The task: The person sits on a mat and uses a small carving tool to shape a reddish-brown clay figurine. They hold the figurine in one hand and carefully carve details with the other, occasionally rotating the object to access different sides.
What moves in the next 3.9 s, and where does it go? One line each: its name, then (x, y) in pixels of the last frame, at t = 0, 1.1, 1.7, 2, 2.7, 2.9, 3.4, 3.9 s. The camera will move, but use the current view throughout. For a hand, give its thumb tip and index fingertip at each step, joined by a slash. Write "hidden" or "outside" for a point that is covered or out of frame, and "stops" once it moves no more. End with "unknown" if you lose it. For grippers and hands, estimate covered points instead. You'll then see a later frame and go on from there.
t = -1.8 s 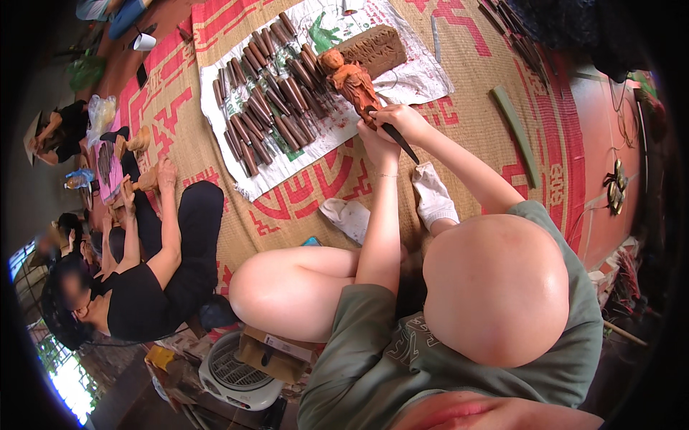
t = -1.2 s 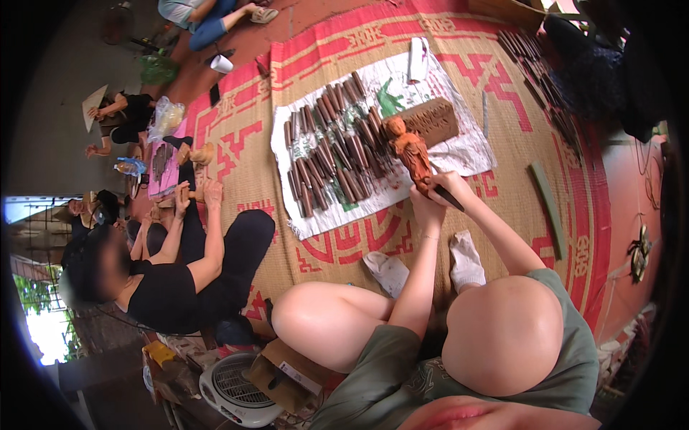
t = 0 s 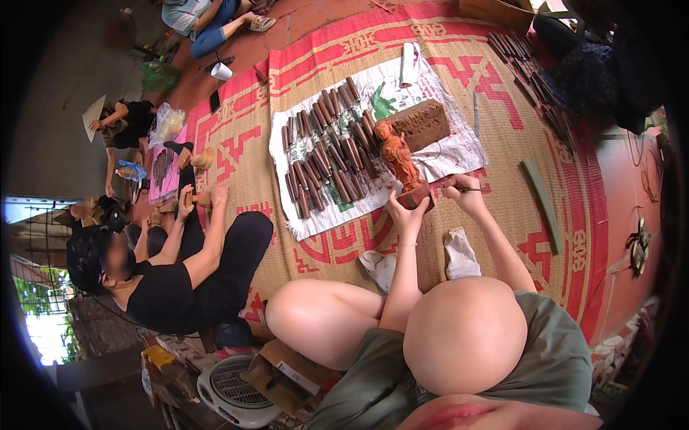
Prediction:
flat metal carving blade: (465, 189) (480, 189) (477, 189) (481, 185) (462, 190) (460, 182) (446, 187) (439, 181)
left hand: (427, 197)/(394, 190) (429, 198)/(400, 199) (437, 201)/(409, 195) (439, 202)/(398, 190) (432, 199)/(402, 195) (434, 198)/(403, 195) (435, 196)/(407, 195) (441, 193)/(411, 193)
right hand: (448, 187)/(449, 188) (455, 183)/(456, 185) (453, 182)/(451, 187) (455, 179)/(453, 184) (446, 184)/(442, 185) (443, 176)/(439, 177) (423, 175)/(420, 171) (422, 170)/(419, 167)

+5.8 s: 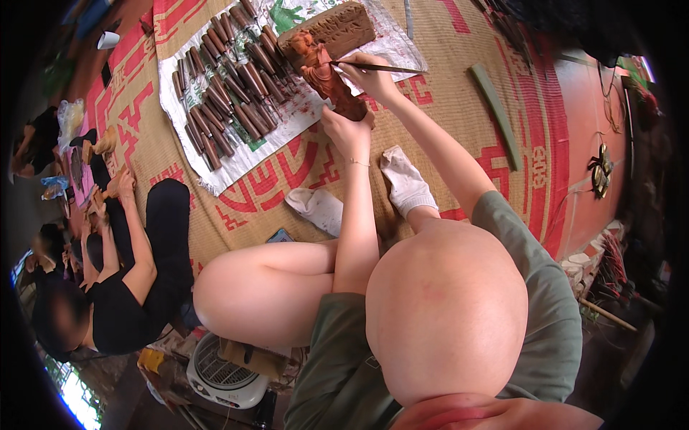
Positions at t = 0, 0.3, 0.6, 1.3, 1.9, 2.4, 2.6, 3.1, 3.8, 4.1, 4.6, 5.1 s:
flat metal carving blade: (377, 68) (367, 87) (374, 108) (372, 82) (370, 101) (361, 114) (368, 74) (365, 77) (356, 107) (359, 129) (371, 91) (382, 90)
left hand: (369, 112)/(326, 106) (370, 110)/(321, 102) (372, 108)/(321, 101) (374, 109)/(322, 99) (368, 106)/(323, 102) (366, 107)/(323, 101) (371, 107)/(327, 100) (369, 106)/(324, 97) (367, 105)/(327, 95) (361, 106)/(328, 99) (370, 112)/(326, 99) (355, 106)/(326, 100)
right hand: (340, 66)/(341, 63) (341, 77)/(341, 71) (345, 93)/(344, 85) (342, 77)/(346, 76) (338, 90)/(342, 87) (338, 100)/(341, 97) (342, 72)/(345, 69) (339, 71)/(343, 69) (337, 86)/(334, 80) (348, 95)/(339, 93) (381, 113)/(387, 104) (393, 104)/(399, 103)

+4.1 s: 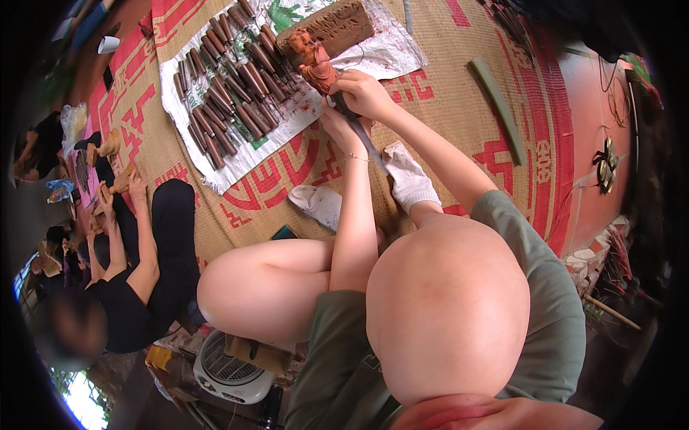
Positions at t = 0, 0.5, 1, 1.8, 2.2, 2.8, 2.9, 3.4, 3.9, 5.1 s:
flat metal carving blade: (357, 127) (369, 88) (380, 87) (365, 95) (368, 90) (375, 95) (379, 100) (360, 84) (363, 93) (374, 105)
left hand: (359, 103)/(326, 98) (368, 109)/(324, 98) (353, 104)/(323, 99) (304, 85)/(310, 68) (314, 82)/(313, 73) (311, 96)/(314, 89) (325, 96)/(331, 89) (373, 104)/(325, 98) (368, 106)/(330, 98) (365, 104)/(334, 96)
right hand: (345, 93)/(336, 91) (380, 109)/(385, 100) (391, 100)/(397, 99) (402, 115)/(410, 112) (409, 108)/(410, 105) (362, 118)/(352, 88) (346, 108)/(344, 92) (342, 75)/(338, 66) (347, 79)/(336, 69) (350, 80)/(348, 77)

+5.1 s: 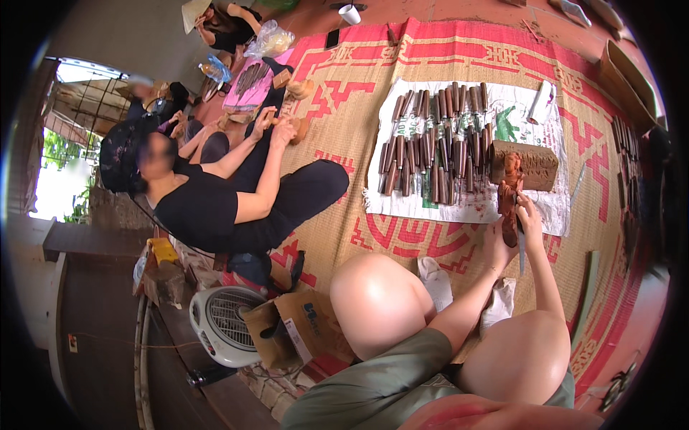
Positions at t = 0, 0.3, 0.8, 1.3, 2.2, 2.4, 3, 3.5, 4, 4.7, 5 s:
flat metal carving blade: (521, 243) (531, 240) (555, 219) (562, 194) (532, 229) (527, 235) (528, 235) (528, 239) stops
left hand: (515, 237)/(502, 216) (518, 241)/(503, 217) (500, 191)/(486, 181) (499, 231)/(500, 204) (495, 255)/(512, 227) stops
right hand: (519, 213)/(520, 210) (525, 215)/(525, 212) (535, 202)/(537, 199) (539, 192)/(540, 187) (521, 215)/(524, 212) (521, 218)/(521, 207) (522, 218)/(520, 207) (518, 220)/(519, 210) (519, 216)/(518, 207) (522, 217)/(520, 209) (522, 219)/(520, 212)

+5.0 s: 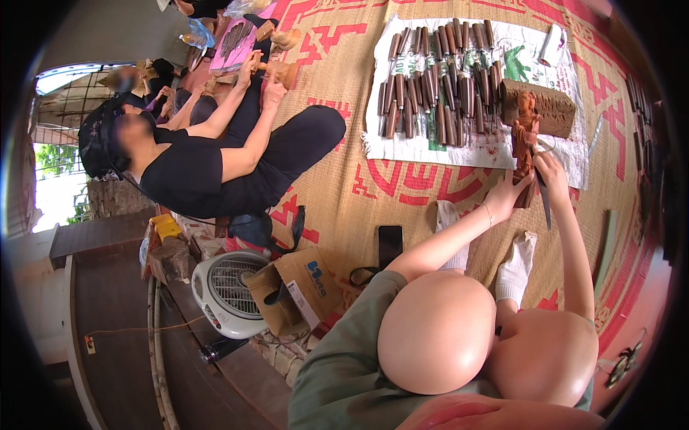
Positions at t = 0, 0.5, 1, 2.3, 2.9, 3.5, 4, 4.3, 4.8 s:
flat metal carving blade: (543, 191) (549, 185) (546, 185) (536, 184) (532, 188) (532, 184) (537, 190) (554, 171) (550, 176)
right hand: (539, 166)/(538, 158) (540, 161)/(540, 152) (538, 163)/(538, 157) (536, 169)/(532, 155) (528, 170)/(527, 157) (531, 173)/(533, 159) (533, 169)/(531, 154) (539, 154)/(541, 146) (536, 147)/(539, 149)

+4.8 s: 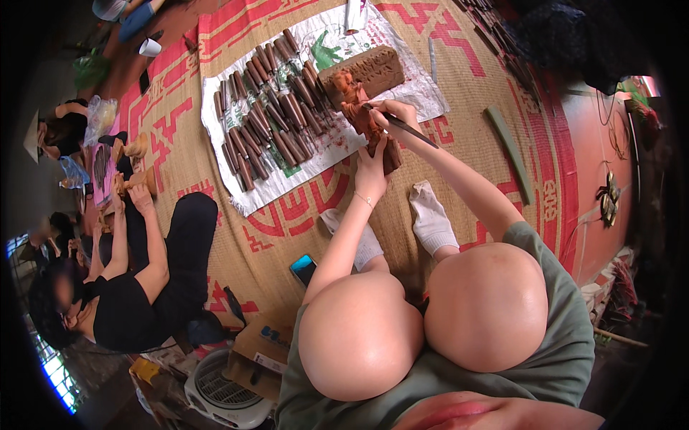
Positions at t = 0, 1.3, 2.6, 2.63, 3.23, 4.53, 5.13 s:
flat metal carving blade: (403, 126) (403, 146) (413, 130) (413, 129) (411, 131) (405, 136) (405, 123)
right hand: (373, 112)/(378, 112) (375, 127)/(377, 123) (381, 116)/(386, 118) (380, 114)/(386, 116) (379, 117)/(385, 119) (376, 122)/(380, 122) (375, 113)/(381, 117)

